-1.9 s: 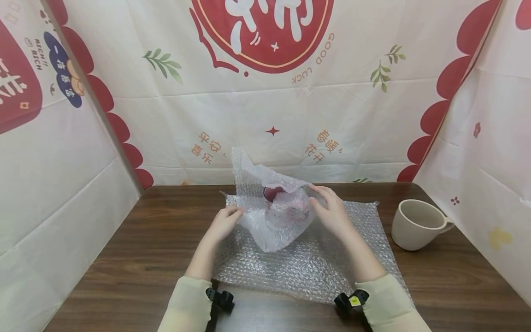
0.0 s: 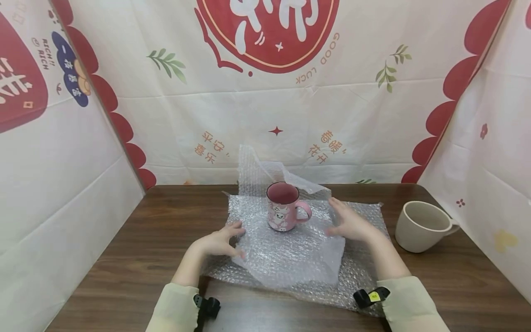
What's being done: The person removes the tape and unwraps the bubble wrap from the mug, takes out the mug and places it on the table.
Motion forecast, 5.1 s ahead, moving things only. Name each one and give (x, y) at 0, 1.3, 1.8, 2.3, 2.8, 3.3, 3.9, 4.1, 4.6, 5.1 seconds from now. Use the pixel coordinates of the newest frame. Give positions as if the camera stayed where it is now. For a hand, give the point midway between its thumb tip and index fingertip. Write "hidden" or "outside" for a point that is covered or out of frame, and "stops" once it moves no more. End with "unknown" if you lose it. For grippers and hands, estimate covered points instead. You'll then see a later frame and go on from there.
left hand: (254, 242) (252, 249) (252, 213) (253, 203) (256, 207) (257, 215) (258, 214) (258, 212) (269, 204) (279, 202)
right hand: (335, 215) (345, 244) (336, 207) (334, 192) (329, 204) (329, 211) (329, 211) (329, 210) (329, 206) (324, 209)

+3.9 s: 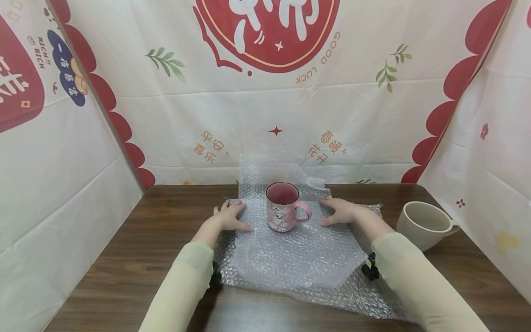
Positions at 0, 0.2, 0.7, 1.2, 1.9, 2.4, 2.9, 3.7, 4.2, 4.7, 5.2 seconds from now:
left hand: (257, 215) (257, 212) (268, 204) (279, 203) (282, 203) (282, 203) (283, 202) (282, 201) (284, 199) (288, 200) (294, 202)
right hand: (329, 212) (329, 210) (329, 206) (324, 209) (317, 214) (316, 214) (317, 213) (315, 211) (319, 209) (326, 210) (335, 208)

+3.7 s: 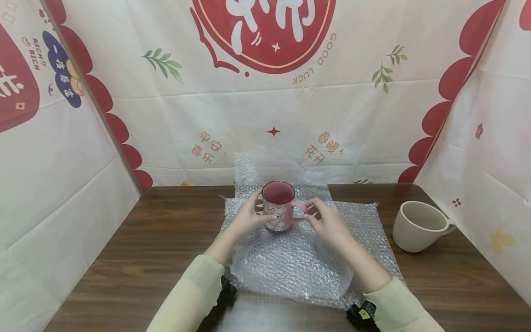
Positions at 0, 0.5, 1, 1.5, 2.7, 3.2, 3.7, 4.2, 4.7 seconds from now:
pink patterned mug: (278, 206) (281, 203) (284, 204) (290, 205) (320, 210) (341, 215) (363, 219) (380, 223) (397, 232)
left hand: (280, 202) (282, 199) (286, 200) (292, 203) (320, 207) (341, 212) (362, 216) (378, 220) (394, 228)
right hand: (313, 212) (317, 209) (324, 210) (333, 208) (371, 210) (395, 215) (420, 219) (440, 225) (460, 231)

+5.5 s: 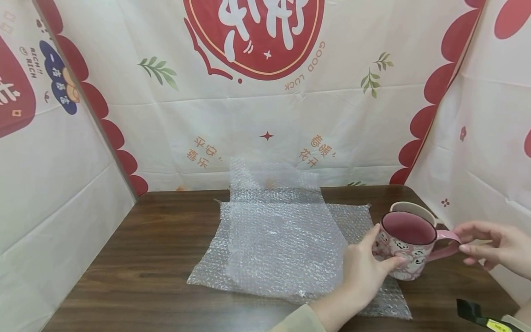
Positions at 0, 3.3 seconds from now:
pink patterned mug: (406, 245) (434, 263)
left hand: (402, 239) (429, 255)
right hand: (465, 241) (480, 255)

